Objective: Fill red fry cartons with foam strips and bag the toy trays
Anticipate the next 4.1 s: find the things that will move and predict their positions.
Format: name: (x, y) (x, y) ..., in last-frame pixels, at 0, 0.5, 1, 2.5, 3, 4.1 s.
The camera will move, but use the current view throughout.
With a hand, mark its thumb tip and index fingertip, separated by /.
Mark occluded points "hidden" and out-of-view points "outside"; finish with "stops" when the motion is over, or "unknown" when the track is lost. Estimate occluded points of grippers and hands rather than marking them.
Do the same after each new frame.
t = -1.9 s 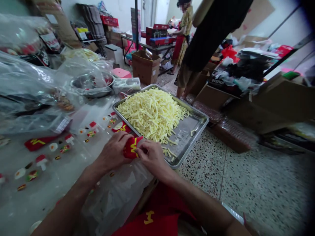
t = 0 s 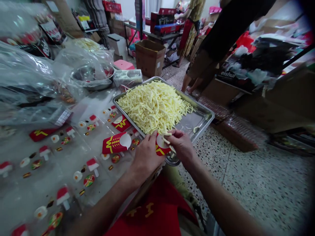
red fry carton: (161, 145) (159, 126) (157, 130) (146, 147) (142, 145) (160, 151)
bunch of yellow foam strips: (168, 141) (162, 135) (157, 129) (147, 150) (143, 147) hidden
left hand: (161, 152)/(158, 131) (161, 128)/(157, 108) (161, 138)/(155, 116) (153, 151)/(144, 130) (150, 149)/(139, 128) (161, 156)/(157, 135)
right hand: (166, 136)/(166, 135) (161, 122)/(156, 125) (171, 134)/(167, 135) (174, 137)/(168, 134) (175, 141)/(173, 142) (171, 147)/(176, 145)

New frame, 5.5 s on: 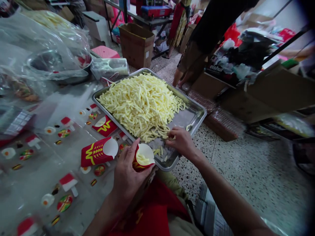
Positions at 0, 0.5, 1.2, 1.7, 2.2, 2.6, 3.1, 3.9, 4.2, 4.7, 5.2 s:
red fry carton: (143, 158) (156, 141) (164, 138) (88, 158) (23, 151) (75, 151) (77, 144) stops
red fry carton: hidden hidden hidden hidden hidden hidden (100, 155) (113, 148) (126, 149) (132, 145) (152, 145)
stack of red fry cartons: (99, 151) (99, 151) (99, 151) (99, 151) (99, 151) (99, 151) (99, 154) (107, 142) (98, 149) stops
left hand: (151, 160)/(140, 139) (157, 148)/(154, 127) (170, 144)/(164, 124) (114, 159)/(80, 140) outside (80, 169)/(61, 144) (84, 168)/(67, 141) (120, 154)/(112, 127) (131, 153)/(122, 130) (134, 150)/(125, 123) (149, 152)/(148, 126)
right hand: (168, 139)/(167, 139) (175, 138)/(175, 139) (168, 138)/(164, 136) (98, 162)/(95, 154) (22, 145)/(20, 145) (72, 145)/(72, 145) (96, 142)/(103, 142) (120, 157)/(119, 156) (165, 132)/(163, 133) (165, 128)/(167, 129) (178, 129)/(178, 128)

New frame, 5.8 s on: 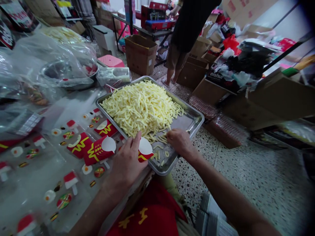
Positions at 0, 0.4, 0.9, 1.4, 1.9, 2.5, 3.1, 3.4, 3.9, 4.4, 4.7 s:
red fry carton: (144, 150) (141, 150) (146, 151) (151, 150) (153, 133) (126, 133) (128, 138) (141, 149) (152, 152) (153, 150) (150, 146)
left hand: (143, 156)/(141, 132) (139, 157)/(137, 132) (146, 157)/(144, 132) (148, 155)/(150, 133) (156, 137)/(155, 113) (136, 138)/(124, 114) (135, 145)/(126, 119) (144, 154)/(141, 129) (148, 158)/(151, 137) (158, 155)/(157, 134) (154, 151)/(150, 129)
right hand: (169, 136)/(168, 138) (166, 136)/(164, 131) (168, 136)/(160, 132) (166, 135)/(165, 133) (154, 130)/(150, 134) (153, 140)/(154, 141) (163, 143)/(165, 141) (161, 146)/(161, 141) (160, 148)/(159, 148) (161, 151)/(161, 148) (169, 125)/(166, 118)

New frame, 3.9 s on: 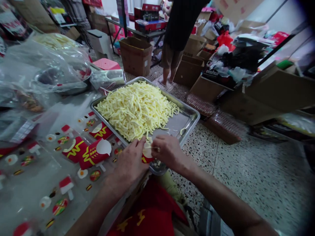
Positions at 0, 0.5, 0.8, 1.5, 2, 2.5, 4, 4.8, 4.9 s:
red fry carton: (147, 153) (147, 151) (144, 147) (136, 143) (133, 147) (133, 145) (150, 146) (21, 189) (25, 175)
left hand: (143, 159)/(146, 138) (153, 155)/(151, 134) (149, 152)/(143, 130) (145, 147)/(135, 125) (142, 152)/(133, 129) (142, 150)/(133, 127) (153, 147)/(146, 127) (27, 215)/outside (15, 215)/outside
right hand: (155, 148)/(155, 148) (155, 151)/(154, 148) (164, 124)/(160, 118) (170, 124)/(165, 122) (167, 140)/(165, 137) (173, 132)/(172, 132) (152, 140)/(150, 142) (18, 191)/(10, 186) (25, 178)/(16, 178)

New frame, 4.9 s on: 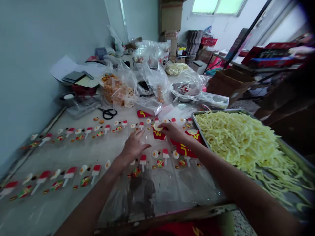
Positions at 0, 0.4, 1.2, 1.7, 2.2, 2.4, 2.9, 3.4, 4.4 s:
red fry carton: (159, 131) (155, 139) (157, 135) stops
red fry carton: hidden hidden (205, 150) (215, 145) (217, 155) (218, 152) (239, 173) (257, 191) (271, 196)
stack of red fry cartons: (186, 149) (186, 149) (191, 146) (197, 143) (197, 145) stops
left hand: (153, 147)/(149, 131) (154, 147)/(153, 134) (204, 157)/(207, 140) (211, 151)/(219, 137) (218, 160)/(221, 137) (219, 158)/(219, 132) (234, 177)/(246, 159) (252, 197)/(271, 178) (267, 201)/(283, 180)
right hand: (162, 133)/(158, 130) (158, 137)/(154, 134) (236, 163)/(230, 163) (222, 151)/(219, 152) (242, 171)/(238, 167) (251, 180)/(253, 174) (261, 182)/(259, 185) (296, 201)/(290, 198) (293, 199)/(284, 196)

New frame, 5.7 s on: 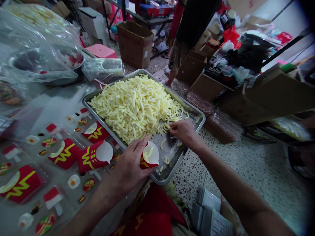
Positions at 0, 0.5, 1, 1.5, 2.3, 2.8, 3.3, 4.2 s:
red fry carton: (150, 156) (154, 152) (158, 158) (153, 152) (143, 155) (122, 170) outside outside
left hand: (153, 163)/(150, 136) (156, 159)/(154, 133) (157, 159)/(158, 139) (160, 157)/(152, 134) (150, 163)/(142, 138) (128, 174)/(114, 151) outside unknown
right hand: (172, 130)/(172, 131) (178, 130)/(179, 129) (164, 154)/(158, 157) (169, 137)/(166, 134) (167, 146)/(166, 150) (120, 169)/(110, 165) outside outside

